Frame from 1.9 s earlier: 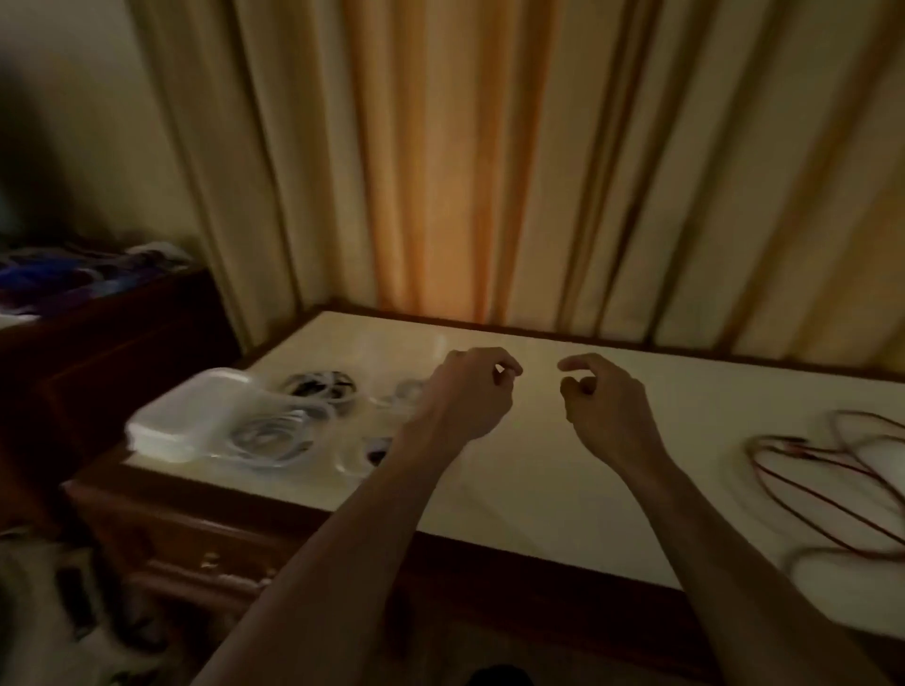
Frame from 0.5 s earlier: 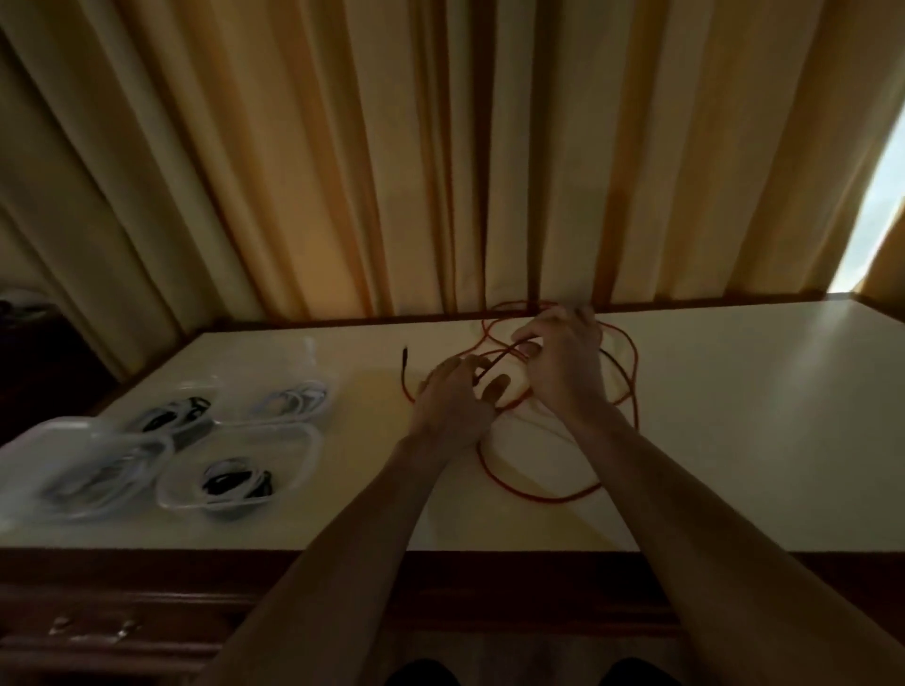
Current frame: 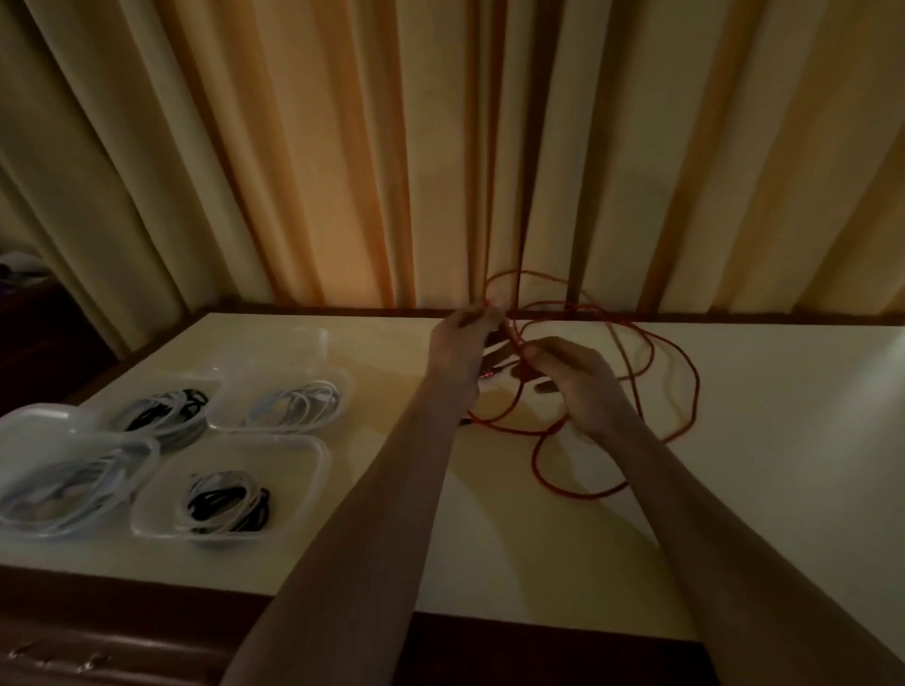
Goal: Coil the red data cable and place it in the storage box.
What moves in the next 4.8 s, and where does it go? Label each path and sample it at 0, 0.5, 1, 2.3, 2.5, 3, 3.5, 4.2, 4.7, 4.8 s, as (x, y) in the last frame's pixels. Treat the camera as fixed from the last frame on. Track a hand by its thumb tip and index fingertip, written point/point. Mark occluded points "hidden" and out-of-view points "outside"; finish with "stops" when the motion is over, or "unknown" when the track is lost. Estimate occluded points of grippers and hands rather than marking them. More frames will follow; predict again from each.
red data cable: (566, 385) (566, 382) (579, 388) (543, 397) (546, 394) (540, 376) (547, 387) stops
left hand: (501, 305)/(503, 316) (492, 329)/(482, 313) (543, 364)/(547, 341) (491, 334)/(519, 337) (525, 352)/(549, 366) (542, 345)/(557, 361) (520, 337)/(548, 341) (527, 347)/(561, 357) (532, 330)/(553, 346) (534, 339)/(548, 346)
right hand: (531, 349)/(518, 354) (600, 321)/(583, 308) (598, 328)/(586, 324) (549, 344)/(551, 336) (579, 326)/(580, 310) (622, 308)/(620, 303) (587, 338)/(568, 326) (587, 334)/(587, 332) (573, 344)/(579, 339) (574, 343)/(580, 338)

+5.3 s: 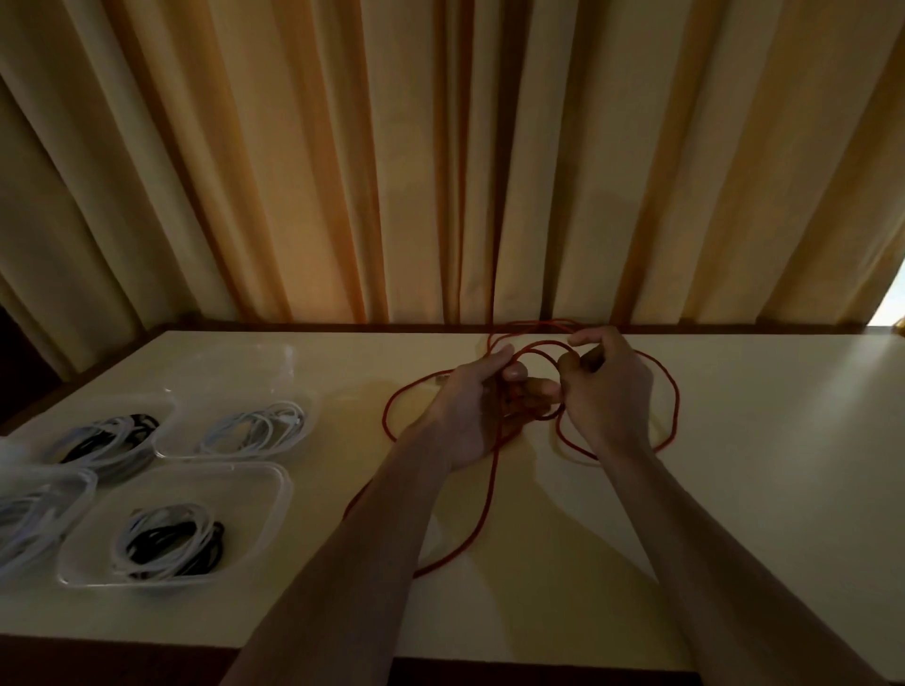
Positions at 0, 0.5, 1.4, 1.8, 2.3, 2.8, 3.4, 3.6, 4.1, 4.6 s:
red data cable: (523, 403) (509, 407) (508, 402) (492, 389) (519, 392) (512, 382) (520, 382) (531, 379) (524, 380) (519, 377)
left hand: (512, 349)/(517, 378) (454, 329)/(479, 343) (461, 324)/(497, 337) (408, 311)/(434, 321) (461, 324)/(472, 344) (533, 366)/(535, 393) (504, 345)/(542, 412) (504, 328)/(558, 374) (492, 332)/(509, 360) (481, 327)/(509, 341)
right hand: (572, 355)/(573, 342) (531, 363)/(515, 351) (496, 370)/(497, 369) (480, 409)/(472, 423) (500, 370)/(501, 356) (516, 340)/(507, 343) (541, 329)/(529, 339) (562, 326)/(546, 333) (535, 347)/(515, 336) (526, 365)/(511, 346)

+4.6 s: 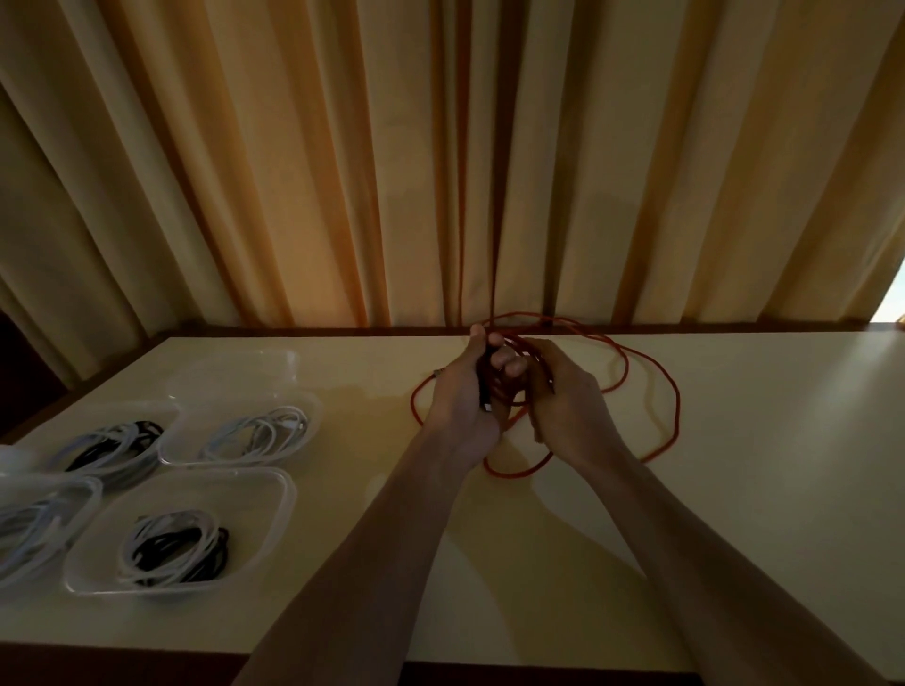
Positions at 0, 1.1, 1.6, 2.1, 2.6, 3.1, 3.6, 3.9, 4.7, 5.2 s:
red data cable: (520, 379) (513, 369) (540, 387) (539, 372) (506, 351) (491, 352) (490, 346) (481, 347) (501, 397) (500, 371)
left hand: (482, 330)/(509, 344) (516, 358)/(510, 357) (521, 335)/(533, 401) (497, 322)/(508, 350) (446, 310)/(458, 324) (434, 309)/(471, 295) (488, 327)/(473, 323) (473, 320)/(461, 314) (397, 251)/(413, 264) (424, 228)/(429, 245)
right hand: (527, 367)/(512, 348) (527, 412)/(508, 395) (549, 366)/(537, 355) (558, 334)/(545, 334) (527, 374)/(511, 359) (510, 378)/(501, 353) (524, 367)/(511, 342) (553, 343)/(537, 331) (621, 398)/(628, 371) (532, 339)/(521, 326)

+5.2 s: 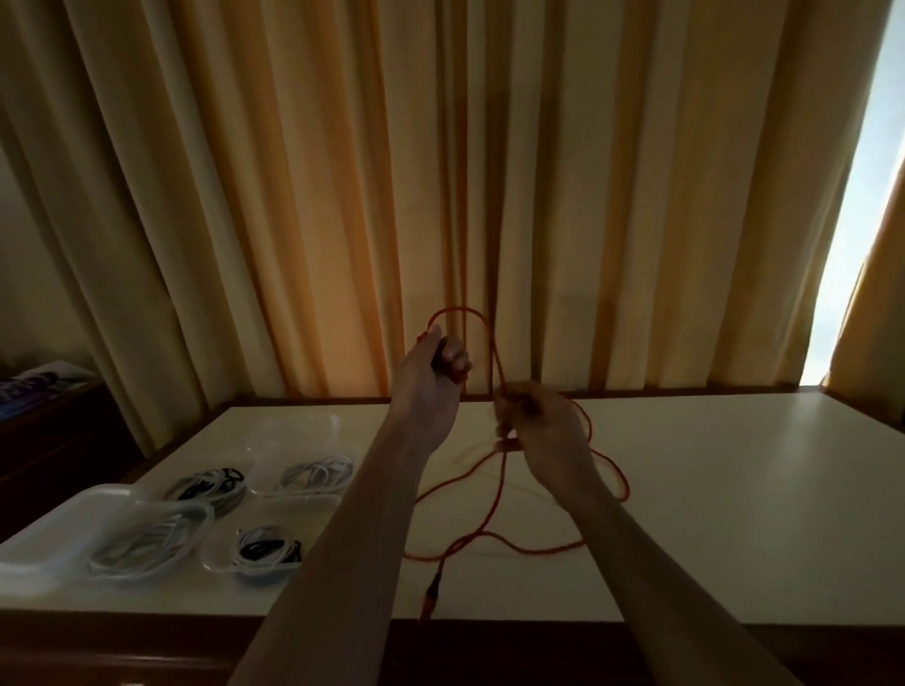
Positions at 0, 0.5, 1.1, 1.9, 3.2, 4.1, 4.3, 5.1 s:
red data cable: (488, 417) (508, 375) (504, 380) (501, 372) (487, 387) (520, 440) (517, 430) (542, 440)
left hand: (441, 332)/(444, 342) (455, 299)/(465, 312) (514, 344)/(503, 355) (467, 319)/(487, 320) (465, 339)/(480, 343) (505, 369)/(503, 409) (499, 376)/(516, 398) (532, 366)/(547, 397)
right hand: (508, 397)/(501, 389) (522, 375)/(510, 379) (507, 394)/(499, 392) (522, 401)/(512, 411) (516, 426)/(503, 419) (514, 371)/(497, 386) (526, 366)/(506, 371) (550, 347)/(530, 352)

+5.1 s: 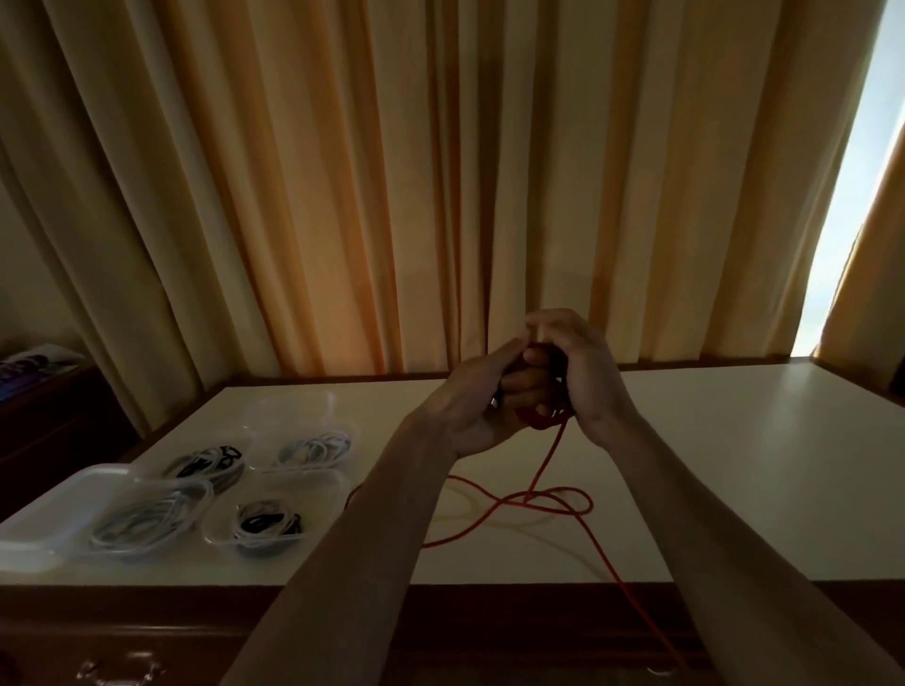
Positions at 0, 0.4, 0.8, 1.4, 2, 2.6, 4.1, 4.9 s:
red data cable: (537, 410) (506, 358) (497, 372) (512, 393) (514, 438) (506, 370) (520, 402) (469, 353)
left hand: (528, 337)/(543, 367) (462, 301)/(483, 312) (465, 290)/(491, 295) (531, 370)/(513, 374) (509, 380)/(497, 412) (486, 320)/(508, 353) (535, 378)/(523, 407) (478, 325)/(492, 341)
right hand: (546, 318)/(525, 323) (531, 389)/(520, 398) (517, 430)/(509, 435) (529, 428)/(516, 435) (541, 434)/(540, 447) (567, 487)/(558, 489) (525, 425)/(506, 416) (510, 447)/(500, 452)

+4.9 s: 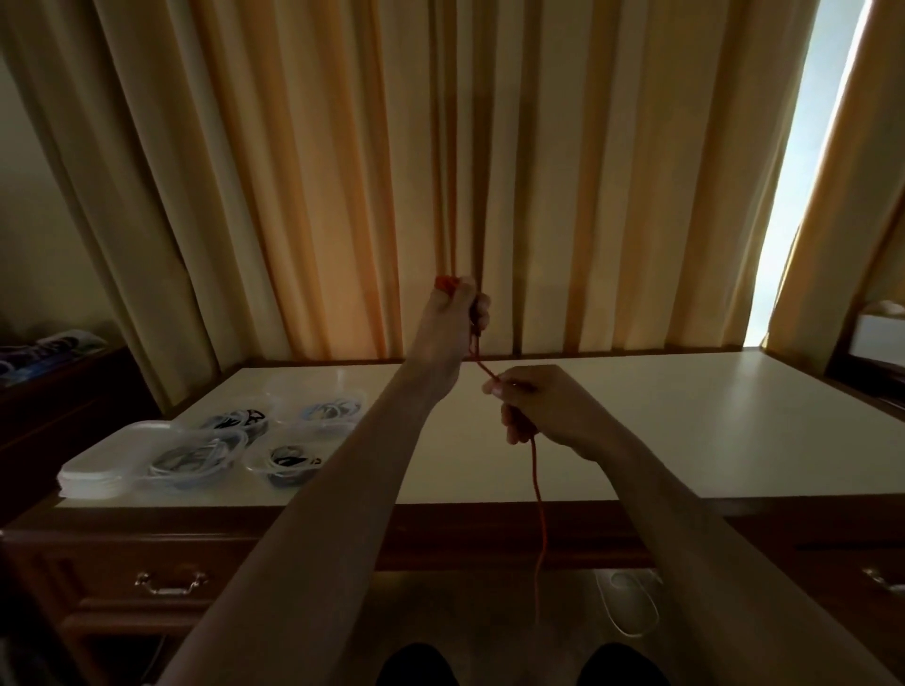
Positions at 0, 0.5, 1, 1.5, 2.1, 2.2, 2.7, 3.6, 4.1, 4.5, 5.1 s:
red data cable: (464, 311) (486, 388) (500, 332) (495, 367) (472, 316) (459, 318) (479, 398) (446, 325) (468, 416) (488, 394) (487, 392)
left hand: (471, 290)/(481, 302) (510, 321)/(506, 375) (466, 291)/(479, 306) (495, 344)/(492, 378) (448, 287)/(457, 294) (446, 288)/(459, 295) (494, 353)/(493, 385) (456, 308)/(467, 330) (479, 375)/(477, 409) (481, 350)/(470, 376) (486, 351)/(481, 381)
right hand: (494, 383)/(487, 389) (497, 359)/(493, 350) (520, 359)/(513, 356) (493, 370)/(486, 357) (513, 385)/(490, 392) (507, 386)/(485, 397) (503, 364)/(498, 347) (483, 412)/(471, 412) (519, 360)/(512, 356) (522, 343)/(517, 329) (515, 356)/(505, 357)

